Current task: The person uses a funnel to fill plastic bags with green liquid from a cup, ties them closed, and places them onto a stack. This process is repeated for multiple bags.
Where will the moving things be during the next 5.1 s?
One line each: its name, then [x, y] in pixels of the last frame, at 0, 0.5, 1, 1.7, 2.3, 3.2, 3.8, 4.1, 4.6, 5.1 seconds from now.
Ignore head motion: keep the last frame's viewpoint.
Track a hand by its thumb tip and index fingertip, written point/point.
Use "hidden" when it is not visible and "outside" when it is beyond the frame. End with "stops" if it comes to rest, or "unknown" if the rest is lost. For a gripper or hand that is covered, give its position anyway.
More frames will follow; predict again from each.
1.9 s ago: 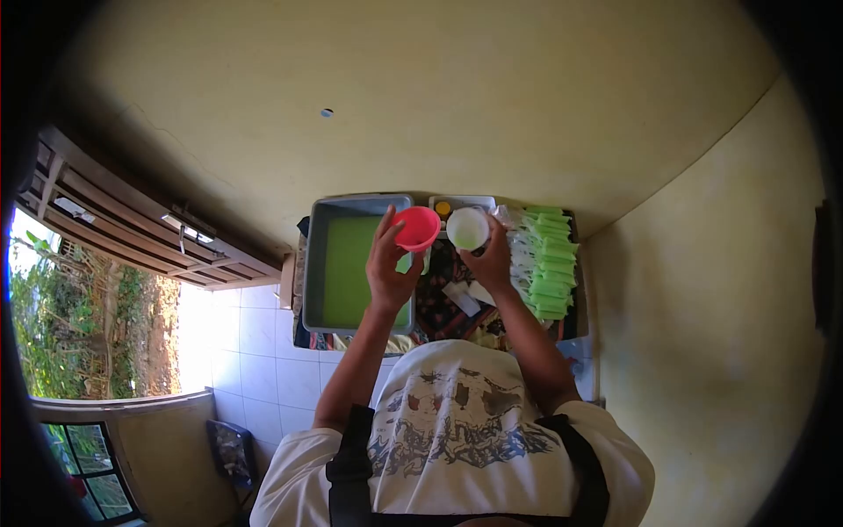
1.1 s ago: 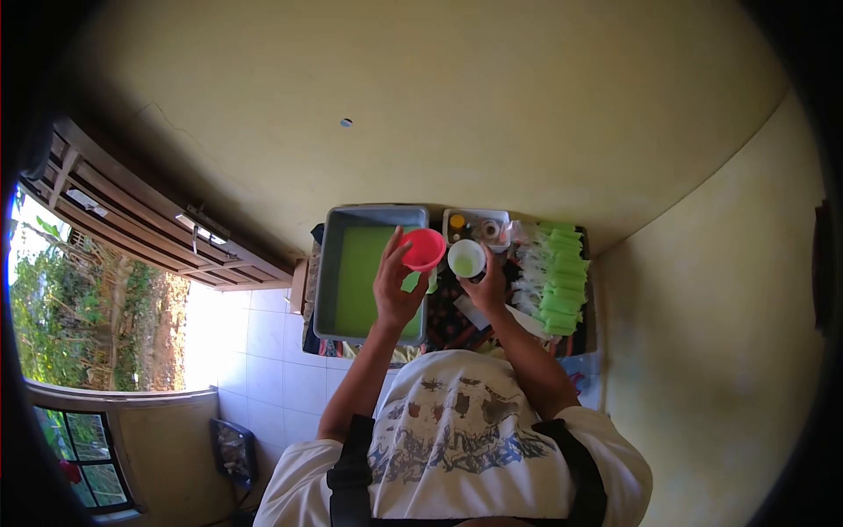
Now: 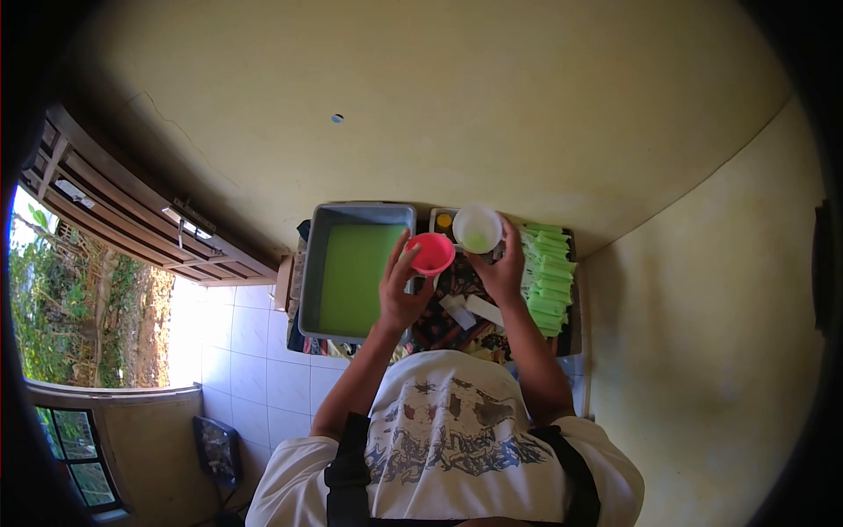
pink plastic funnel: [431, 254] [433, 263] [474, 249] [469, 264] [467, 272] stops
translucent white plastic cup: [477, 231] [464, 275] stops
narrow clear plastic bag: hidden [420, 292] [450, 289] [454, 281] [469, 276] [473, 297] [483, 289] [492, 299] [494, 303] [491, 314]
left hand: [430, 274]/[419, 243] [430, 284]/[409, 247] [448, 281]/[422, 247] [449, 268]/[447, 250] [467, 284]/[472, 271] [462, 294]/[462, 287] [475, 292]/[473, 305] [485, 304]/[479, 304] [482, 302]/[482, 301] [484, 315]/[483, 311]
right hand: [469, 252]/[496, 215] [462, 289]/[479, 263] [461, 268]/[490, 223] [450, 277]/[450, 259] [468, 274]/[461, 263] [489, 290]/[488, 283] [509, 300]/[507, 296] [488, 283]/[488, 281] [493, 300]/[497, 290] [483, 306]/[483, 295]

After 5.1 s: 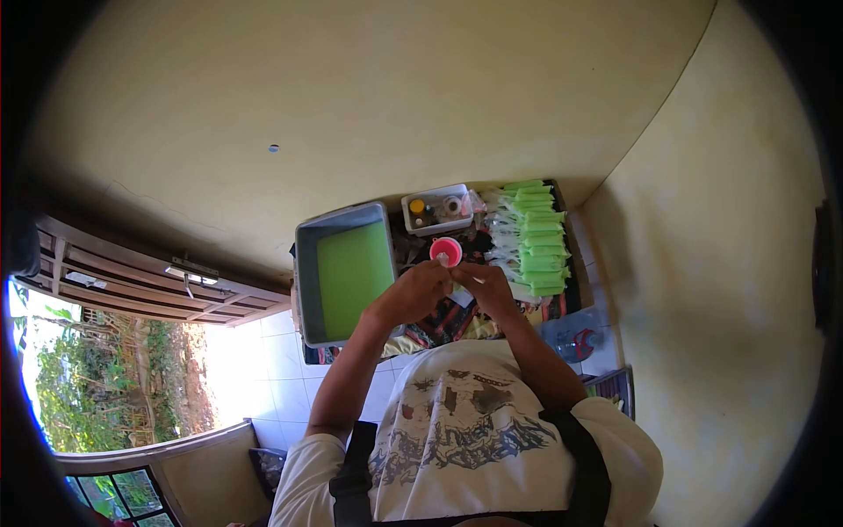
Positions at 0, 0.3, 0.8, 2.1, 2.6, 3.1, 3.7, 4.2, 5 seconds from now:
narrow clear plastic bag: [460, 289] [471, 299] [456, 274] [443, 270] [445, 266] [447, 270] [492, 269] [535, 227] hidden
left hand: [448, 291]/[448, 287] [448, 285]/[441, 283] [451, 274]/[448, 268] [436, 267]/[442, 271] [447, 268]/[444, 262] [451, 266]/[449, 263] [485, 251]/[485, 255] [488, 258]/[488, 253] [418, 290]/[421, 286]
right hand: [450, 282]/[450, 271] [456, 286]/[455, 275] [461, 275]/[460, 270] [451, 268]/[452, 260] [450, 250]/[450, 251] [460, 244]/[456, 247] [487, 273]/[492, 252] [538, 234]/[534, 223] [468, 285]/[470, 282]

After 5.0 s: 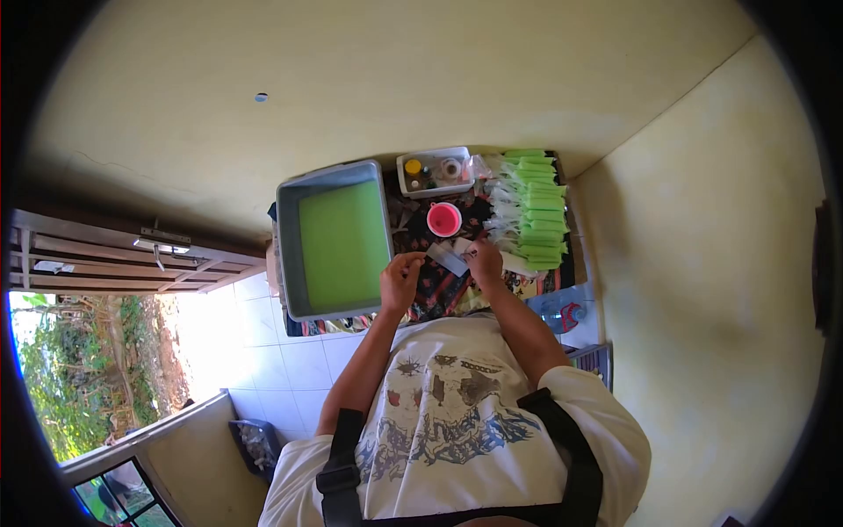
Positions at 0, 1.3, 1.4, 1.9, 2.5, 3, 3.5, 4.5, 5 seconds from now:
pink plastic funnel: [444, 219] [444, 219] [444, 219] [441, 218] [445, 212] [423, 220] [409, 227] [429, 224] [396, 230]
narrow clear plastic bag: [464, 248] [442, 251] [435, 254] [412, 257] [415, 250] [404, 262] [395, 268] [429, 259] [392, 267]
left hand: [417, 261]/[421, 256] [437, 250]/[432, 244] [426, 253]/[422, 247] [411, 256]/[405, 253] [413, 251]/[410, 247] [403, 254]/[400, 249] [396, 258]/[392, 252] [428, 251]/[417, 231] [404, 252]/[370, 233]
right hand: [464, 254]/[467, 251] [445, 246]/[447, 229] [439, 250]/[440, 231] [444, 237]/[442, 232] [468, 229]/[469, 223] [440, 242]/[438, 233] [424, 251]/[421, 244] [444, 245]/[437, 236] [411, 259]/[401, 251]

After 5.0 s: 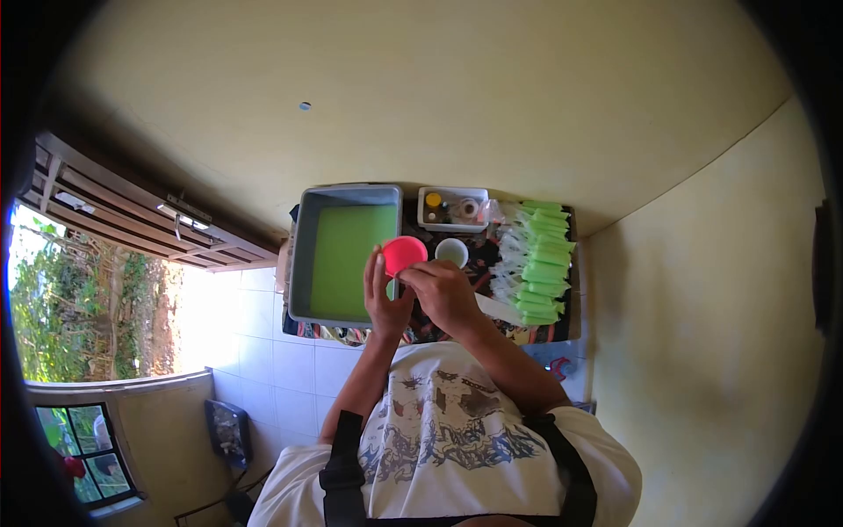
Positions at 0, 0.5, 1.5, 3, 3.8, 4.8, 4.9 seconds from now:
pink plastic funnel: [403, 256] [355, 271] [272, 270] [458, 238] [435, 233] [283, 258] [283, 259]
translucent white plastic cup: [452, 254] [452, 254] [368, 245] [485, 214] [464, 195] [354, 276] [344, 275]
narrow clear plastic bag: [393, 289] [389, 285] [295, 282] hidden [437, 269] [299, 279] [300, 281]
left hand: [406, 277]/[379, 253] [367, 290]/[350, 268] [287, 286]/[261, 265] [454, 256]/[439, 210] [427, 253]/[413, 208] [294, 275]/[269, 248] [295, 276]/[270, 249]
right hand: [410, 284]/[403, 275] [447, 274]/[470, 237] [360, 261]/[346, 246] [502, 237]/[481, 201] [467, 224]/[449, 200] [359, 283]/[347, 265] [351, 286]/[342, 259]

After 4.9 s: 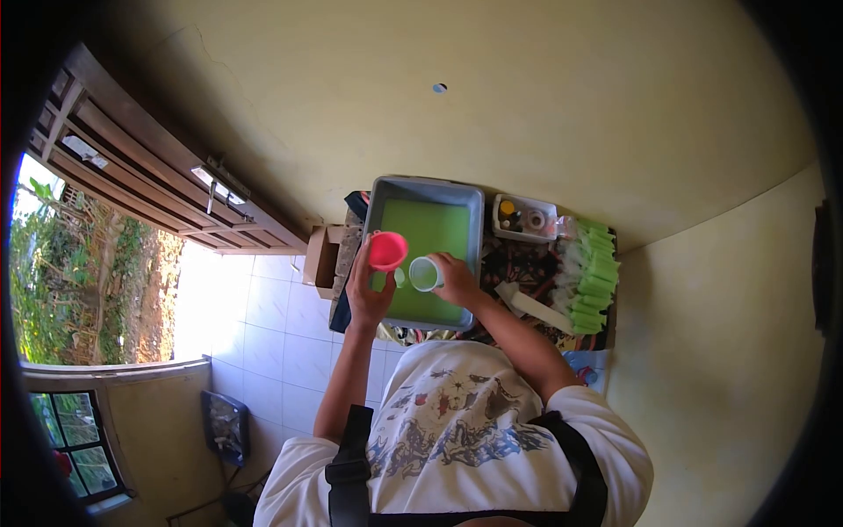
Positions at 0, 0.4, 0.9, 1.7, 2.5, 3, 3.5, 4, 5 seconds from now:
pink plastic funnel: [386, 250] [432, 249] [517, 248] [533, 246] [532, 269] [536, 259] [529, 262] stops
translucent white plastic cup: [425, 274] [491, 240] [565, 230] [586, 235] [527, 265] stops
narrow clear plastic bag: [399, 277] [418, 274] [468, 276] [546, 277] [527, 287] [531, 282] [540, 290] [571, 281] [545, 303]
left hand: [389, 271]/[369, 237] [426, 270]/[418, 231] [510, 269]/[518, 225] [533, 266]/[532, 222] [532, 287]/[526, 249] [527, 282]/[525, 262] [541, 275]/[544, 262] [564, 289]/[567, 277] [535, 314]/[541, 318]
right hand: [432, 286]/[428, 257] [492, 261]/[512, 221] [567, 255]/[563, 221] [571, 252]/[601, 226] [547, 294]/[578, 242] [535, 271]/[556, 234] [537, 287]/[540, 274] [579, 279]/[574, 274] [561, 306]/[557, 300]

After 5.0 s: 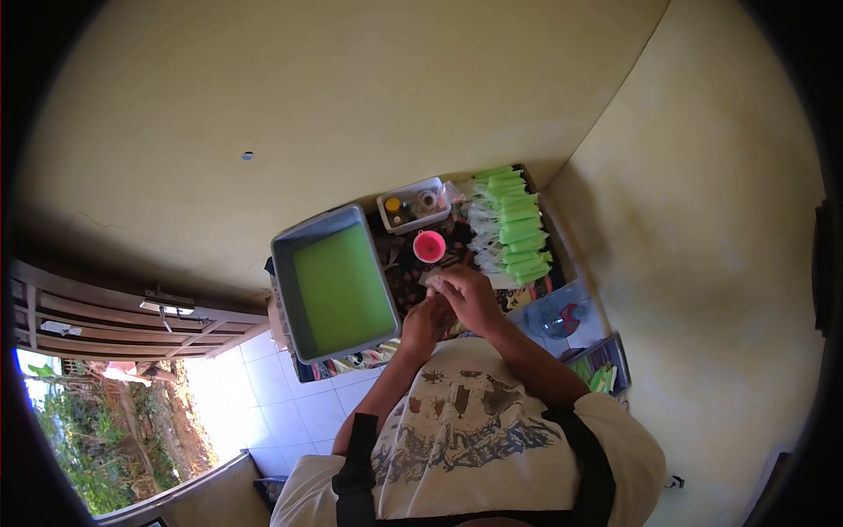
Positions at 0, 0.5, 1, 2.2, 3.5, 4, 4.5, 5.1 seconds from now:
narrow clear plastic bag: [432, 283] [430, 280] [472, 269] [465, 281] [450, 275] [457, 265] [451, 270] [429, 280]
left hand: [434, 296]/[447, 296] [414, 276]/[420, 274] [469, 281]/[467, 289] [457, 292]/[453, 293] [440, 278]/[432, 275] [452, 270]/[448, 266] [440, 269]/[434, 265] [423, 274]/[409, 274]
right hand: [438, 281]/[434, 277] [452, 301]/[447, 302] [475, 258]/[471, 253] [457, 292]/[454, 276] [457, 273]/[457, 268] [458, 271]/[460, 262] [447, 270]/[445, 265] [437, 271]/[436, 265]

